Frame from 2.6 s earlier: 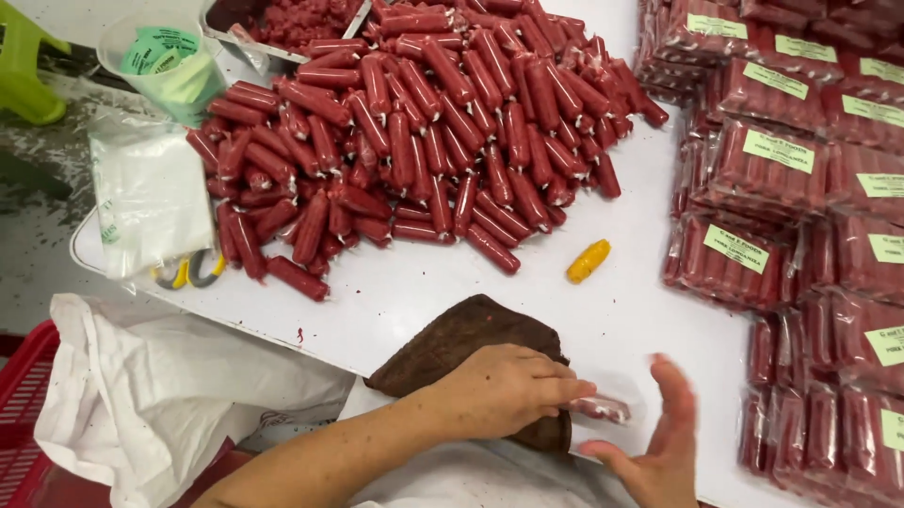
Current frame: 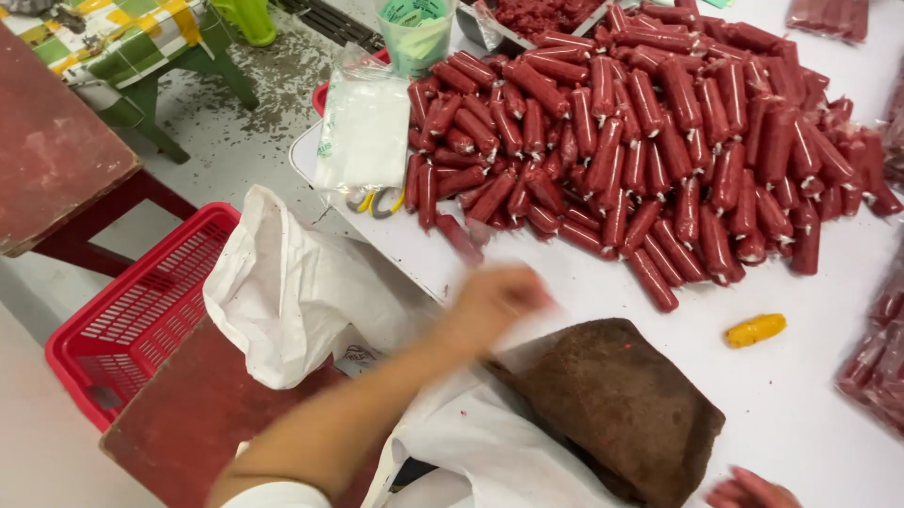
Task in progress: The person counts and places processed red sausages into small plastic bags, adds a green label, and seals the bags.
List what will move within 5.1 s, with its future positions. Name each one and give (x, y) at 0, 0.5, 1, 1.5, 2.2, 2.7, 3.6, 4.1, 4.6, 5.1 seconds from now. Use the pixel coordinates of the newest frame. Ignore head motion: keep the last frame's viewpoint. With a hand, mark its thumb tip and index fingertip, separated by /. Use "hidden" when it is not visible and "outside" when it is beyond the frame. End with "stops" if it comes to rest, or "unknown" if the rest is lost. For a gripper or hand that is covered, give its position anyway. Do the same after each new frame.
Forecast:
clear plastic bag: hidden (776, 456) (761, 439) (762, 452) (778, 442) (786, 446) (783, 449) (736, 423) (694, 401) (779, 421)
red sausage: hidden hidden (622, 275) (621, 348) (621, 348) (621, 348) (636, 362) (621, 296) (637, 442) hidden
red sausage: hidden hidden hidden hidden (637, 330) (637, 330) (650, 349) (614, 287) (655, 423) (647, 428)
red sausage: (653, 279) (653, 279) (653, 279) (653, 279) (653, 279) (646, 312) (620, 289) (607, 278) (655, 405) (645, 417)
red sausage: (638, 229) (638, 229) (638, 229) (638, 229) (638, 229) (638, 229) hidden hidden (651, 394) hidden
left hand: (539, 309)/(541, 306) (553, 227)/(567, 225) (594, 281)/(634, 263) (634, 174)/(626, 130) (635, 298)/(629, 301) (633, 312)/(638, 309) (646, 347)/(679, 330) (612, 303)/(635, 268) (638, 430)/(681, 402) (648, 437)/(676, 408)

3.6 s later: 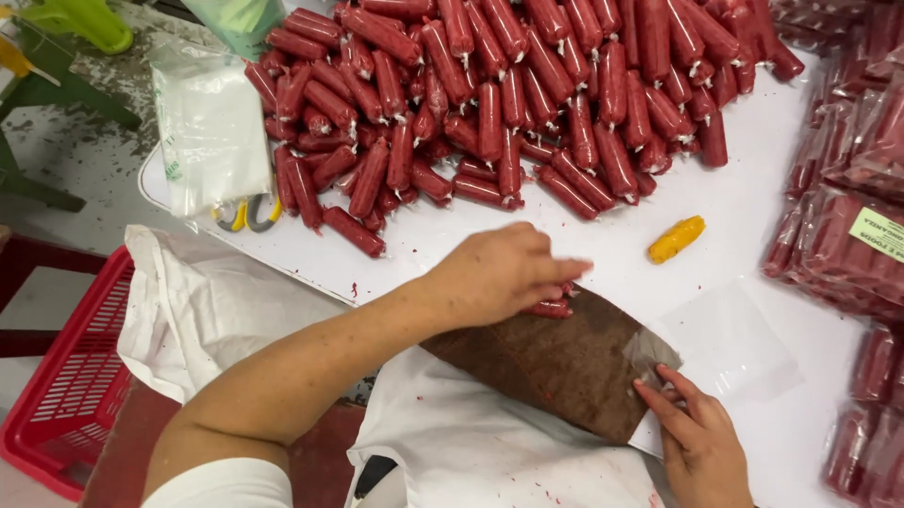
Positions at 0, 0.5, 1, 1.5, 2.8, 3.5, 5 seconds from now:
clear plastic bag: (713, 347) (667, 334) (625, 322) (690, 334) (630, 365) (589, 307) (570, 320)
red sausage: (548, 308) (524, 241) (559, 392) hidden hidden (628, 329) (607, 354)
red sausage: (557, 292) (514, 234) (570, 370) (567, 375) (634, 372) (627, 311) (599, 333)
red sausage: (520, 235) (507, 226) (568, 352) (565, 363) (621, 356) (623, 297) (605, 309)
red sausage: hidden hidden (561, 341) hidden (618, 339) (610, 278) (608, 286)
left hand: (554, 291)/(582, 264) (516, 252)/(530, 208) (550, 385)/(595, 339) (569, 384)/(590, 348) (613, 367)/(602, 332) (599, 337)/(612, 310) (570, 203)/(586, 200)
right hand: (668, 419)/(640, 387) (744, 412)/(768, 350) (616, 345)/(612, 307) (621, 378)/(603, 313) (594, 418)/(562, 336) (665, 323)/(669, 301) (648, 337)/(654, 306)

